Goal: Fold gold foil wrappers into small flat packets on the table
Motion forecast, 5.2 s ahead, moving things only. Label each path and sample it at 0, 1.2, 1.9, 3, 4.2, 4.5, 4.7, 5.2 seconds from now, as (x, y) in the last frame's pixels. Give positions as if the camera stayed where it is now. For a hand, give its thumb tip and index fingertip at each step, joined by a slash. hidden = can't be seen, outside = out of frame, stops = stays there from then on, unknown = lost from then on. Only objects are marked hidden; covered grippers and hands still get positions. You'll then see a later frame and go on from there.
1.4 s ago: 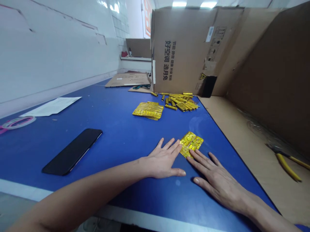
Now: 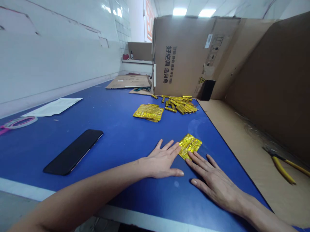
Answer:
gold foil wrapper: (189, 146) (182, 148) (197, 162) (192, 162) stops
left hand: (185, 176)/(183, 148) (181, 155)/(181, 138) (187, 162)/(187, 152) (185, 162)/(183, 150) (185, 161)/(184, 148) (185, 160)/(185, 148) stops
right hand: (192, 181)/(186, 161) (188, 151)/(179, 145) (191, 157)/(191, 154) (192, 171)/(187, 152) (197, 169)/(191, 149) (199, 168)/(192, 149) (199, 167)/(192, 148) (202, 171)/(194, 149)

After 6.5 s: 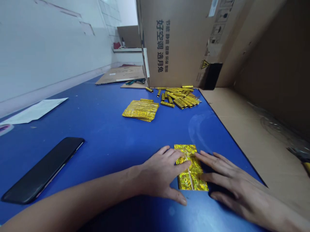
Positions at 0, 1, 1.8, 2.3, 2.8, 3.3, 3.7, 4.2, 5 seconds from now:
gold foil wrapper: (189, 167) (188, 162) (187, 159) stops
left hand: (189, 207)/(191, 164) (185, 176)/(191, 165) (182, 167)/(191, 153) (184, 175)/(193, 165) (185, 178)/(192, 165) (188, 183)/(191, 165) (188, 183)/(192, 165) (187, 185)/(191, 165) (181, 211)/(193, 170)
right hand: (214, 191)/(197, 174) (207, 189)/(195, 175) (195, 159)/(196, 167) (196, 158)/(196, 164) (197, 158)/(196, 165) (198, 159)/(198, 160) (196, 166)/(189, 151) (197, 163)/(189, 150) (198, 163)/(189, 149)

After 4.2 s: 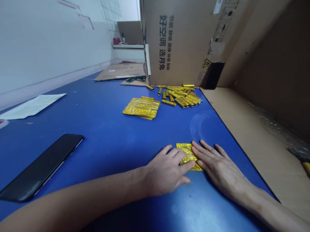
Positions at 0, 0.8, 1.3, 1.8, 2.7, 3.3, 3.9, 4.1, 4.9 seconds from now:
gold foil wrapper: (189, 157) (189, 156) (189, 157) (189, 157) (192, 170) (190, 170) (191, 170) (191, 170) (194, 168)
left hand: (190, 183)/(194, 164) (184, 209)/(196, 169) (184, 209)/(196, 170) (181, 208)/(191, 168) (198, 210)/(201, 188) outside/(202, 189) outside/(202, 190) outside/(203, 191) outside/(209, 181)
right hand: (199, 162)/(191, 148) (200, 161)/(191, 148) (202, 161)/(190, 149) (201, 161)/(190, 149) (200, 160)/(194, 144) (187, 161)/(187, 137) (188, 152)/(189, 134) unknown

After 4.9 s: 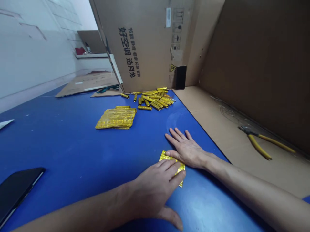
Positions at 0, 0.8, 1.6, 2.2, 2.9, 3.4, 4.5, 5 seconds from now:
gold foil wrapper: (172, 166) (169, 168) (168, 170) (168, 170) (168, 172) (169, 170) (159, 163) (163, 162)
left hand: outside/(187, 174) (171, 213)/(180, 187) (173, 217)/(181, 187) outside/(178, 188) outside/(171, 174) outside/(178, 179) (179, 231)/(175, 174) (164, 189)/(171, 163)

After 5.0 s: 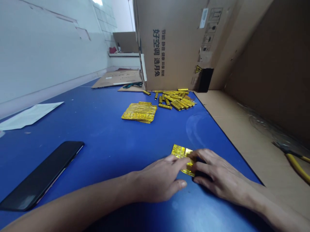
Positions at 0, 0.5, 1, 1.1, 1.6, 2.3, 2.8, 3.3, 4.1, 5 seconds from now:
left hand: (184, 184)/(191, 161) (180, 179)/(189, 157) (182, 184)/(194, 175) (181, 181)/(193, 174) (180, 175)/(186, 169) (182, 183)/(185, 173) (182, 184)/(186, 172) (183, 183)/(185, 172) (181, 174)/(185, 172) (178, 172)/(176, 176)
right hand: (197, 177)/(190, 172) (198, 173)/(190, 177) (194, 172)/(183, 156) (194, 174)/(182, 156) (193, 168)/(186, 163) (195, 171)/(187, 168) (196, 171)/(188, 171) (198, 170)/(191, 171) (199, 167)/(194, 169) (194, 172)/(186, 176)

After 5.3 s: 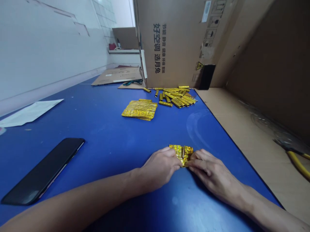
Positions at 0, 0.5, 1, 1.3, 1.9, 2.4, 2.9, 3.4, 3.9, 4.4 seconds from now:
left hand: (179, 166)/(181, 170) (178, 162)/(181, 164) (179, 165)/(180, 163) (177, 161)/(180, 164) (177, 161)/(178, 163) (174, 165)/(176, 166) (173, 177)/(173, 176) (171, 166)/(170, 159) (174, 169)/(172, 157) (174, 164)/(176, 150)
right hand: (192, 166)/(185, 169) (193, 163)/(190, 168) (194, 164)/(191, 169) (194, 164)/(190, 168) (191, 168)/(189, 170) (192, 172)/(192, 173) (191, 177)/(191, 172) (179, 194)/(175, 175) (177, 213)/(174, 182) (183, 221)/(169, 184)

